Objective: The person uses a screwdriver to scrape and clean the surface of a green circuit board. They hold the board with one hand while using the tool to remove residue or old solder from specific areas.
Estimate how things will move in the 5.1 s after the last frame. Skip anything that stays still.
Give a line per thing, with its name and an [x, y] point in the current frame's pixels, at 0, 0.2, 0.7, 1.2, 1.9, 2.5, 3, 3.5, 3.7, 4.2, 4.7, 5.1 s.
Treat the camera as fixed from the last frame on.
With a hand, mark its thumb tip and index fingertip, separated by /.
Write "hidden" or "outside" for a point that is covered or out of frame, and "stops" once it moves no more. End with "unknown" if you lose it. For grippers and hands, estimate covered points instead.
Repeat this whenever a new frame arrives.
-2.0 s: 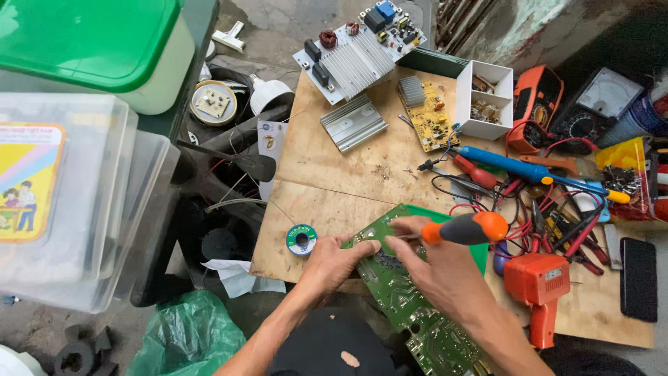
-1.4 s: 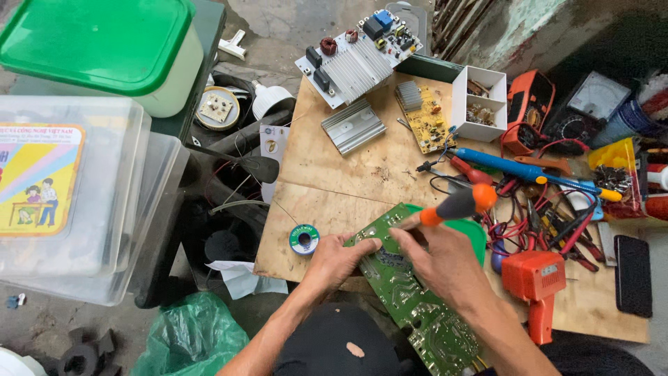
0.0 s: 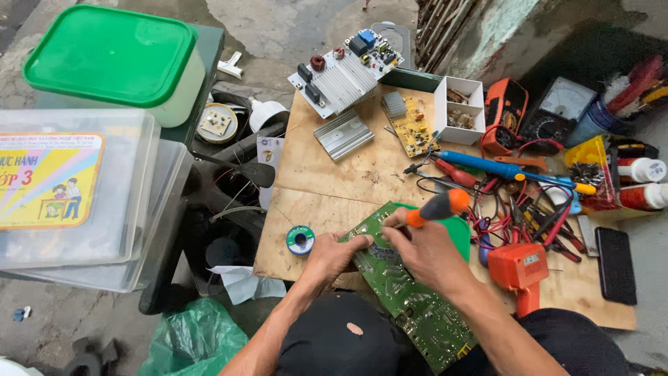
green circuit board: [409, 290] [406, 291] [405, 291] [409, 292] [416, 284] [410, 287] [410, 291] [412, 286] [412, 289] [416, 272] [416, 259] [416, 259]
orange and gray screwdriver: [424, 214] [421, 210] [422, 209] [413, 208] [420, 217] [412, 220] [427, 211] [419, 212] [416, 211] [503, 137] [559, 160] [550, 156]
left hand: [371, 240]/[364, 245] [374, 240]/[368, 245] [375, 241]/[370, 245] [379, 242]/[374, 222] [379, 239]/[361, 204] [381, 248]/[368, 231] [380, 251]/[367, 233] [379, 250]/[364, 232] [385, 251]/[370, 235] [368, 235]/[366, 230] [367, 185]/[363, 181] [394, 175]/[394, 172]
right hand: [387, 233]/[385, 228] [382, 230]/[387, 229] [380, 226]/[387, 229] [378, 227]/[388, 224] [425, 224]/[418, 205] [407, 211]/[413, 202] [402, 222]/[409, 196] [411, 220]/[415, 206] [410, 209]/[418, 202] [491, 135]/[520, 123] [581, 151]/[605, 147] [571, 155]/[589, 150]

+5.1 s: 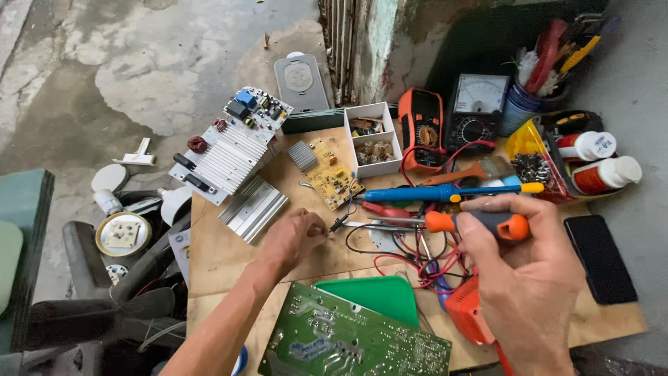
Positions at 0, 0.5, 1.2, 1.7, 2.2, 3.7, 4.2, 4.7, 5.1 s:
green circuit board: [353, 341] [353, 341] [353, 341] [353, 341] [353, 341] [353, 341] [360, 353] stops
orange and gray screwdriver: [444, 222] [484, 227] [509, 366] outside outside [409, 266] [353, 245] [368, 234] [364, 233]
left hand: [324, 237]/[323, 233] [315, 218]/[306, 220] outside outside outside outside [273, 363]/[266, 342] [286, 350]/[289, 330] [285, 350]/[292, 335]
right hand: [467, 216]/[486, 205] [545, 215]/[569, 210] [585, 347]/[580, 341] outside/[575, 371] outside [335, 320]/[337, 323] [299, 301]/[304, 307] [309, 279]/[310, 284] [312, 286]/[317, 293]

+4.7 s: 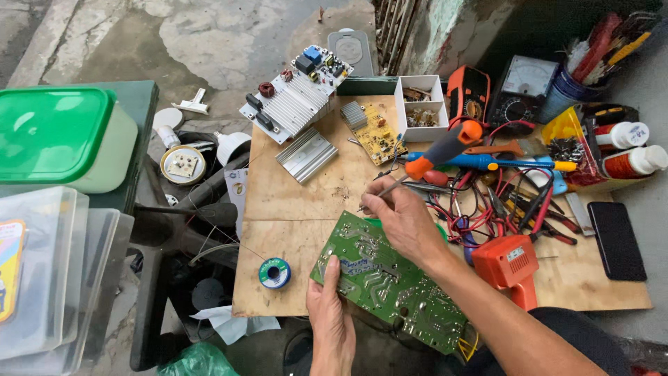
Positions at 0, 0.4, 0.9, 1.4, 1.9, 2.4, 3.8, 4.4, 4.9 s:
orange and gray screwdriver: [423, 165] [418, 166] [393, 176] [379, 182] [387, 176] [384, 178] [379, 188] [385, 190] [385, 181]
right hand: [366, 198]/[365, 204] [366, 206]/[369, 213] [357, 213]/[362, 218] [352, 217]/[359, 217] [359, 217]/[358, 219] [360, 217]/[362, 214] [360, 217]/[360, 214] [360, 221]/[365, 217] [355, 219]/[366, 219]

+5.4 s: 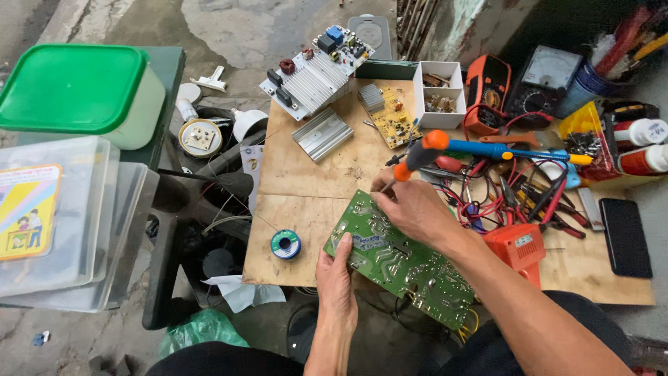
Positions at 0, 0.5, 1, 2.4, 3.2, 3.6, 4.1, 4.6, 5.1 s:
orange and gray screwdriver: [408, 167] [393, 157] [391, 149] [375, 170] [379, 165] [391, 169] [385, 168] stops
left hand: [347, 236]/[345, 227] [336, 231]/[324, 229] [411, 162]/[392, 156] [354, 237]/[349, 235] stops
right hand: [375, 196]/[379, 196] [371, 190]/[374, 195] [392, 195]/[392, 199] [368, 160]/[378, 152] [374, 170]/[379, 143] [380, 161]/[405, 148] [377, 172]/[381, 141] [379, 165]/[388, 151] [379, 170]/[392, 149]

